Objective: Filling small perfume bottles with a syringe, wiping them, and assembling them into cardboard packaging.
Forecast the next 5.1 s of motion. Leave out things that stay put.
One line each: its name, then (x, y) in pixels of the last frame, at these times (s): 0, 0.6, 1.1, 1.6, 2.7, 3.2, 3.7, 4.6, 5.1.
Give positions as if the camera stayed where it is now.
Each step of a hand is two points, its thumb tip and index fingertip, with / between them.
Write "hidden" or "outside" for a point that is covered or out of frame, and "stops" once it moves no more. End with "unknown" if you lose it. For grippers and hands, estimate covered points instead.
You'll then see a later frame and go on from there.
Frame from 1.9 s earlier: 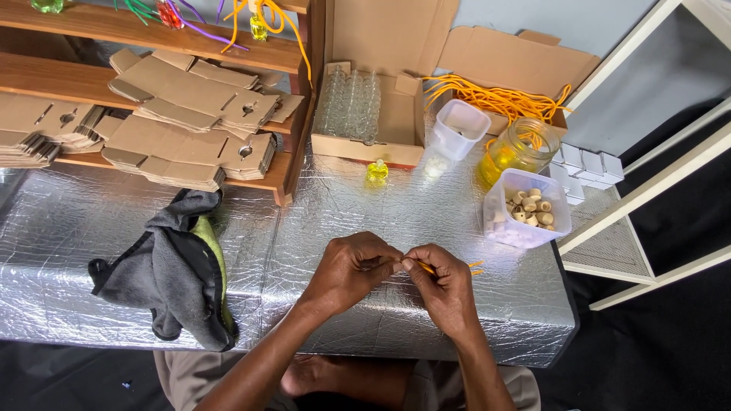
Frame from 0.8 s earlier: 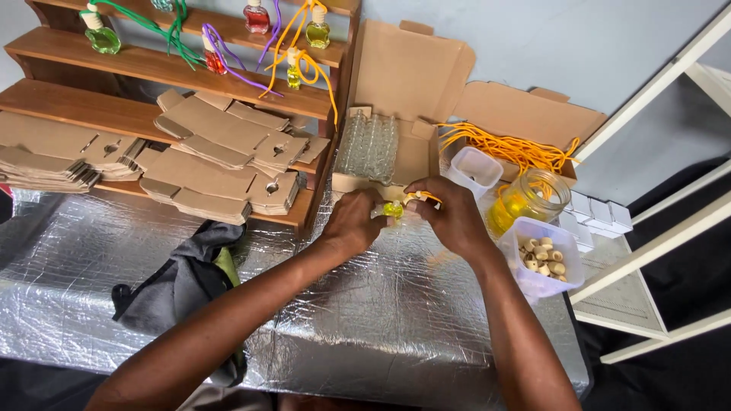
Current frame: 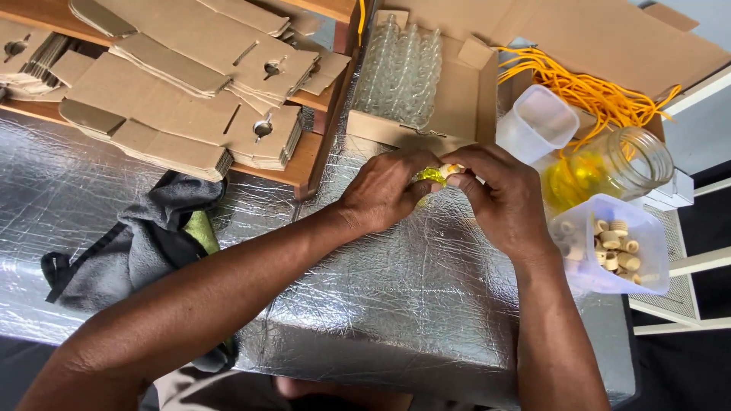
small glass bottle of yellow perfume: (431, 177) (432, 178) (433, 180) (431, 181) (431, 195) (427, 175) (430, 178) hidden hidden
wooden cap with orange cord: (450, 171) (456, 175) (454, 181) (453, 179) (442, 185) (460, 177) (468, 178) (507, 245) (507, 245)
left hand: (431, 185)/(438, 169) (437, 187)/(439, 171) (432, 190)/(434, 176) (430, 190)/(438, 172) (435, 192)/(440, 181) (437, 185)/(442, 168) (427, 188)/(431, 169) (213, 96)/(221, 66) (232, 82)/(231, 62)
right hand: (451, 170)/(442, 159) (446, 177)/(444, 158) (443, 183)/(442, 169) (443, 180)/(450, 173) (441, 182)/(452, 181) (443, 165)/(447, 167) (529, 140)/(514, 139) (406, 159)/(400, 143) (264, 83)/(277, 37)

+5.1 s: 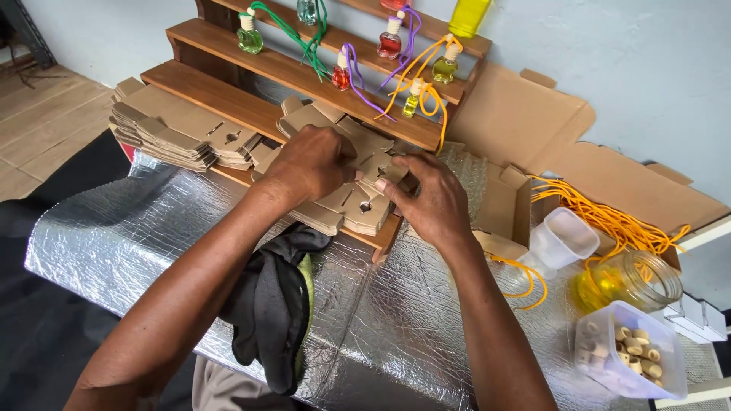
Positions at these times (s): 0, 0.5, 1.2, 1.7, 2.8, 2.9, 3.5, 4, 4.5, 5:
small folding cardboard box: (356, 154) (358, 153) (471, 380) (493, 370) (473, 380) (469, 380) (466, 391) (462, 392) (467, 390) (470, 379)
left hand: (357, 176)/(357, 164) (342, 124)/(335, 118) (438, 336)/(441, 315) (472, 359)/(488, 325) (457, 355)/(467, 320) (456, 352)/(466, 322) (456, 353)/(460, 313) (455, 354)/(466, 329) (453, 352)/(464, 324) (444, 332)/(449, 305)
right hand: (383, 181)/(394, 156) (404, 158)/(426, 121) (483, 346)/(499, 319) (482, 336)/(526, 298) (509, 356)/(502, 341) (507, 353)/(498, 351) (505, 362)/(512, 329) (486, 356)/(486, 339) (504, 356)/(495, 340) (493, 383)/(499, 318)

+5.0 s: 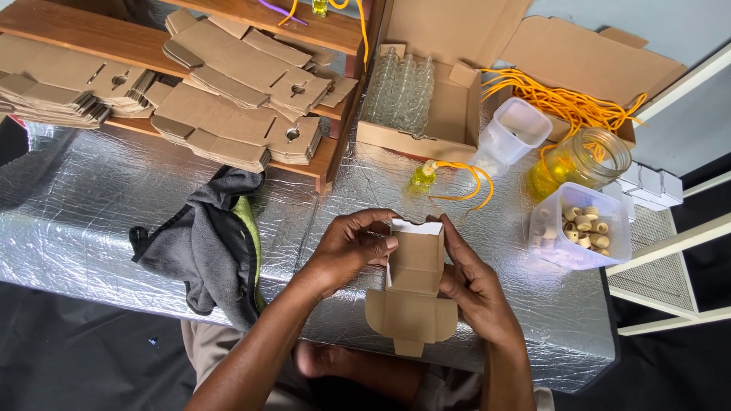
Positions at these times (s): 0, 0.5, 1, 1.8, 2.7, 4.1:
small glass bottle of yellow perfume: (423, 178) (423, 178) (423, 178) (423, 178) (423, 178) (397, 240)
wooden cap with orange cord: (435, 167) (435, 167) (435, 167) (435, 167) (435, 167) (410, 223)
small folding cardboard box: (415, 280) (414, 287) (412, 292) (412, 255) (429, 234) (409, 247)
left hand: (395, 243)/(399, 217) (401, 288)/(412, 219) (408, 281)/(416, 221) (402, 241)/(391, 209) (401, 224)/(391, 199) (375, 209)/(392, 204)
right hand: (439, 279)/(444, 219) (430, 272)/(447, 224) (422, 278)/(437, 228) (430, 238)/(425, 208) (413, 263)/(448, 205) (412, 236)/(403, 217)

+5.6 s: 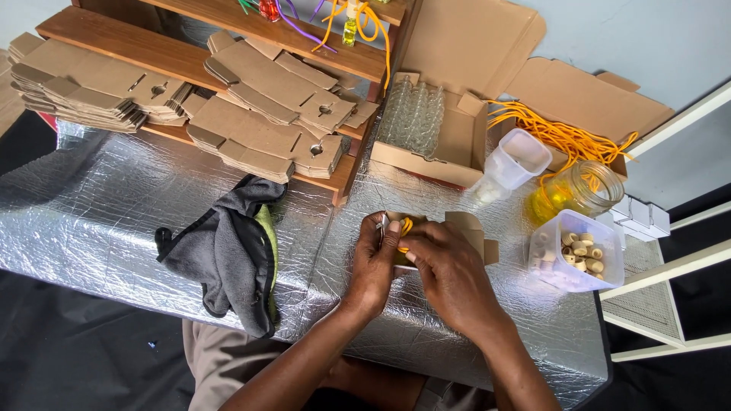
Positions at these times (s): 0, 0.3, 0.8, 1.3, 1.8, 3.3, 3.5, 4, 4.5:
small folding cardboard box: (436, 235) (431, 239) (433, 241) (416, 261) (424, 260) (437, 253) (430, 251) (423, 251) (443, 255)
left hand: (396, 218)/(397, 213) (400, 229)/(397, 220) (402, 231)/(397, 219) (398, 228)/(405, 219) (410, 235)/(408, 220) stops
right hand: (414, 251)/(394, 246) (435, 256)/(427, 240) (456, 276)/(436, 261) (418, 248)/(404, 244) (424, 233)/(413, 230) (467, 263)/(468, 239) (440, 266)/(441, 224) (416, 254)/(414, 231) (505, 264)/(514, 230)

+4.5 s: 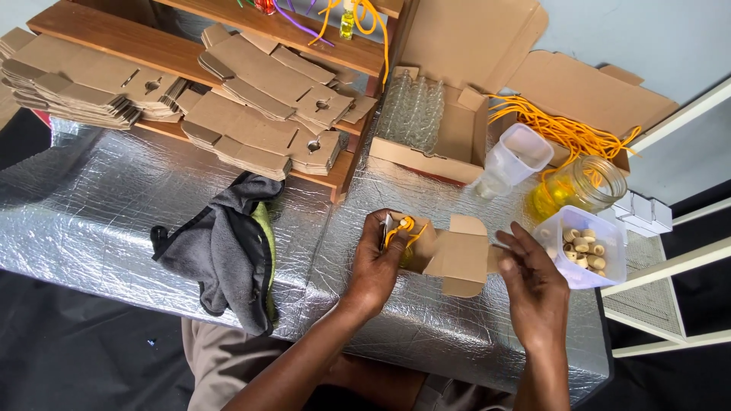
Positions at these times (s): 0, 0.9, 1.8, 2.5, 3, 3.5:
wooden cap with orange cord: (405, 225) (415, 233) (418, 236) stops
left hand: (405, 230)/(403, 218) (412, 247)/(406, 221) (414, 248)/(410, 226) stops
right hand: (504, 261)/(513, 226) (414, 308)/(443, 224) (433, 297)/(461, 236) (424, 297)/(453, 235) stops

